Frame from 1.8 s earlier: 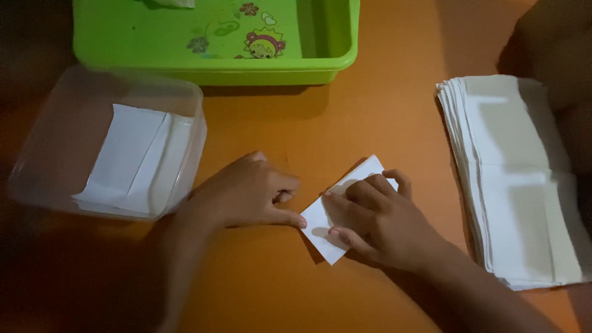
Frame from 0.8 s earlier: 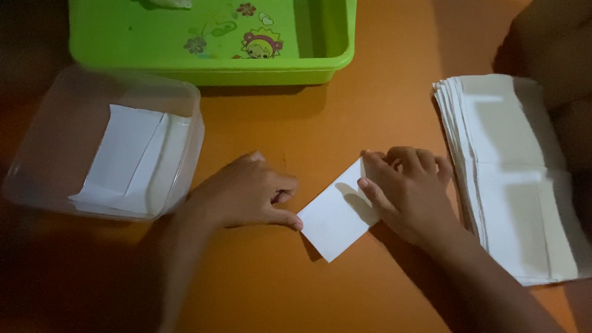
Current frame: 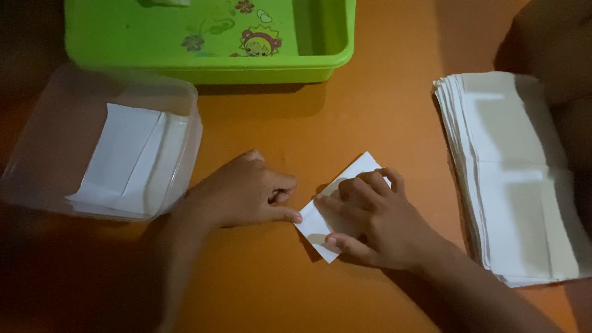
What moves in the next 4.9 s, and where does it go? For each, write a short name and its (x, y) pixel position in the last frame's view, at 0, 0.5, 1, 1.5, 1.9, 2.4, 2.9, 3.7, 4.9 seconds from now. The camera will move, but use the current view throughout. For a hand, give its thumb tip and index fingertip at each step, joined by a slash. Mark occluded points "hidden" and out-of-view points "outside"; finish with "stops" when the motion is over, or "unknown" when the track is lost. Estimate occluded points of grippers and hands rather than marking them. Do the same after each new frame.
small folded white paper napkin: (344, 207) (343, 206) (343, 207) (343, 206) (345, 210) (342, 213) (340, 197) (353, 194) (137, 106)
left hand: (298, 220)/(273, 204) (298, 220)/(270, 203) (298, 220)/(269, 202) (301, 213)/(278, 206) (318, 212)/(302, 194) (326, 202)/(325, 176) (315, 192)/(319, 161) (302, 234)/(309, 181) (106, 172)/(116, 156)
right hand: (332, 238)/(317, 202) (347, 211)/(335, 184) (365, 184)/(364, 158) (367, 180)/(372, 153) (373, 174)/(372, 160) (377, 170)/(383, 145) (376, 169)/(381, 138) (386, 152)/(383, 149) (157, 52)/(172, 44)

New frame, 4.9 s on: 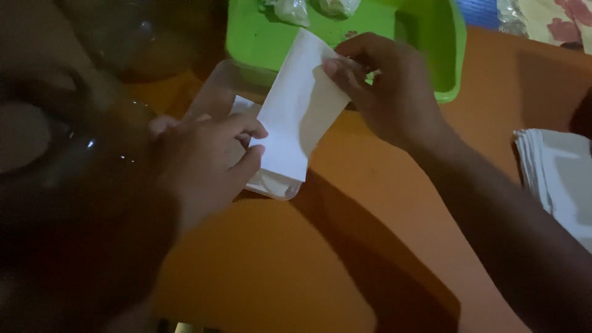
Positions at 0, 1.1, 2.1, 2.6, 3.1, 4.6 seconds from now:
small folded white paper napkin: (298, 104) (279, 152) (279, 152) (285, 159) (288, 161) (300, 146)
left hand: (258, 151)/(265, 141) (266, 165)/(249, 181) (295, 170)/(270, 188) (292, 208)/(291, 201) (295, 211)/(272, 205) (401, 178)/(391, 170)
right hand: (330, 66)/(339, 62) (302, 118)/(313, 127) (300, 120)/(292, 129) (293, 132)/(292, 133) (288, 133)/(286, 130) (406, 176)/(407, 166)

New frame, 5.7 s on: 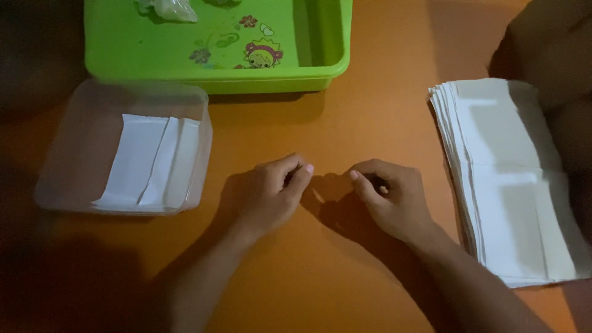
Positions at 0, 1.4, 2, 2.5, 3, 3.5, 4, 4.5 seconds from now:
left hand: (305, 163)/(299, 187) (308, 168)/(301, 189) (320, 177)/(315, 199) (365, 194)/(355, 206) (456, 188)/(440, 196) (489, 180)/(489, 175) (481, 183)/(494, 176) (482, 183)/(496, 177)
right hand: (354, 171)/(348, 176) (355, 174)/(353, 188) (367, 172)/(366, 191) (428, 154)/(422, 168) (578, 153)/(561, 159) (564, 176)/(561, 165) (544, 184)/(550, 169) (540, 188)/(552, 168)

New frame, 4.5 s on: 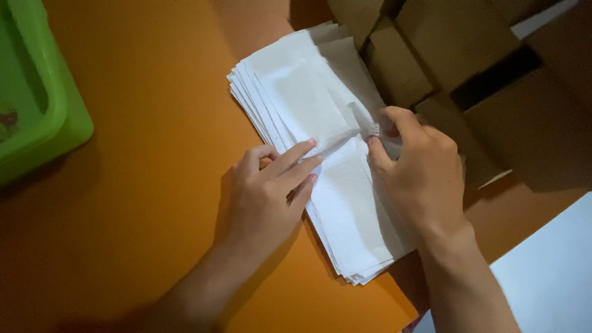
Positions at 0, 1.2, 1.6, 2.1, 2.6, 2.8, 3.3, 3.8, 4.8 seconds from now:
white paper napkin with a small tear: (342, 143) (342, 143) (342, 140) (347, 145) (347, 152) (342, 153) (309, 193) (146, 308) (142, 285)
left hand: (311, 172)/(319, 161) (304, 166)/(297, 160) (302, 166)/(301, 150) (303, 170)/(302, 146) (299, 171)/(295, 130) (293, 167)/(289, 122) (245, 187)/(230, 124) (69, 327)/(48, 240) (62, 314)/(70, 252)
right hand: (376, 143)/(381, 116) (375, 137)/(390, 117) (384, 120)/(403, 100) (388, 117)/(400, 89) (393, 111)/(401, 79) (392, 109)/(403, 73) (360, 129)/(368, 85) (215, 228)/(212, 171) (183, 220)/(175, 182)

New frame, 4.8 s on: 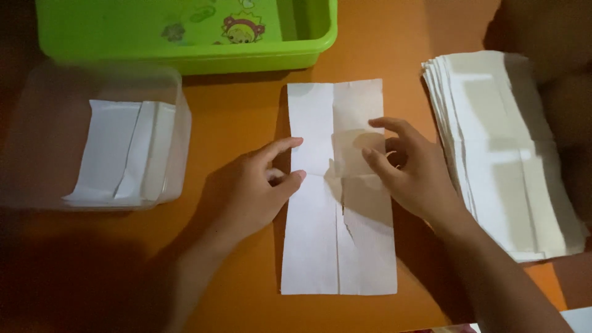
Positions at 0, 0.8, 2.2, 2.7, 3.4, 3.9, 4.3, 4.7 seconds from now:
white paper napkin with a small tear: (338, 183) (329, 182) (335, 180) (345, 216) (328, 208) (335, 216) (360, 219) (349, 220)
left hand: (293, 174)/(295, 138) (288, 168)/(256, 118) (283, 164)/(296, 164) (274, 168)/(288, 163) (274, 152)/(279, 146) (286, 170)/(286, 163) (296, 190)/(295, 189) (285, 185)/(269, 193)
right hand: (368, 153)/(370, 123) (370, 173)/(384, 127) (380, 164)/(377, 153) (384, 169)/(366, 161) (383, 158)/(373, 146) (376, 163)/(375, 139) (372, 154)/(370, 134) (337, 188)/(327, 171)

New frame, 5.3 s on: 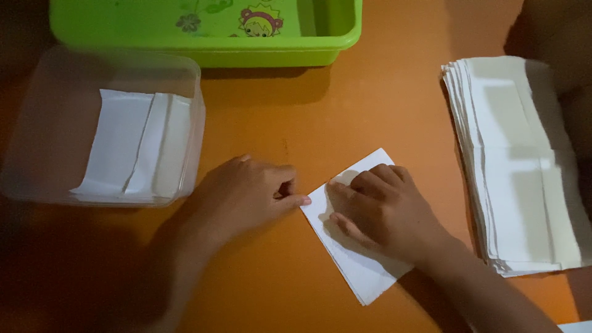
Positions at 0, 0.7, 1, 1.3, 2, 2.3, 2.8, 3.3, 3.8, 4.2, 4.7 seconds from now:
right hand: (335, 213)/(334, 193) (369, 182)/(372, 165) (374, 171)/(382, 154) (335, 220)/(329, 184) (358, 191)/(362, 165) (371, 176)/(376, 155) (329, 231)/(325, 192) (346, 206)/(344, 180) (367, 181)/(376, 161) (377, 172)/(385, 153) (374, 168)/(373, 160)

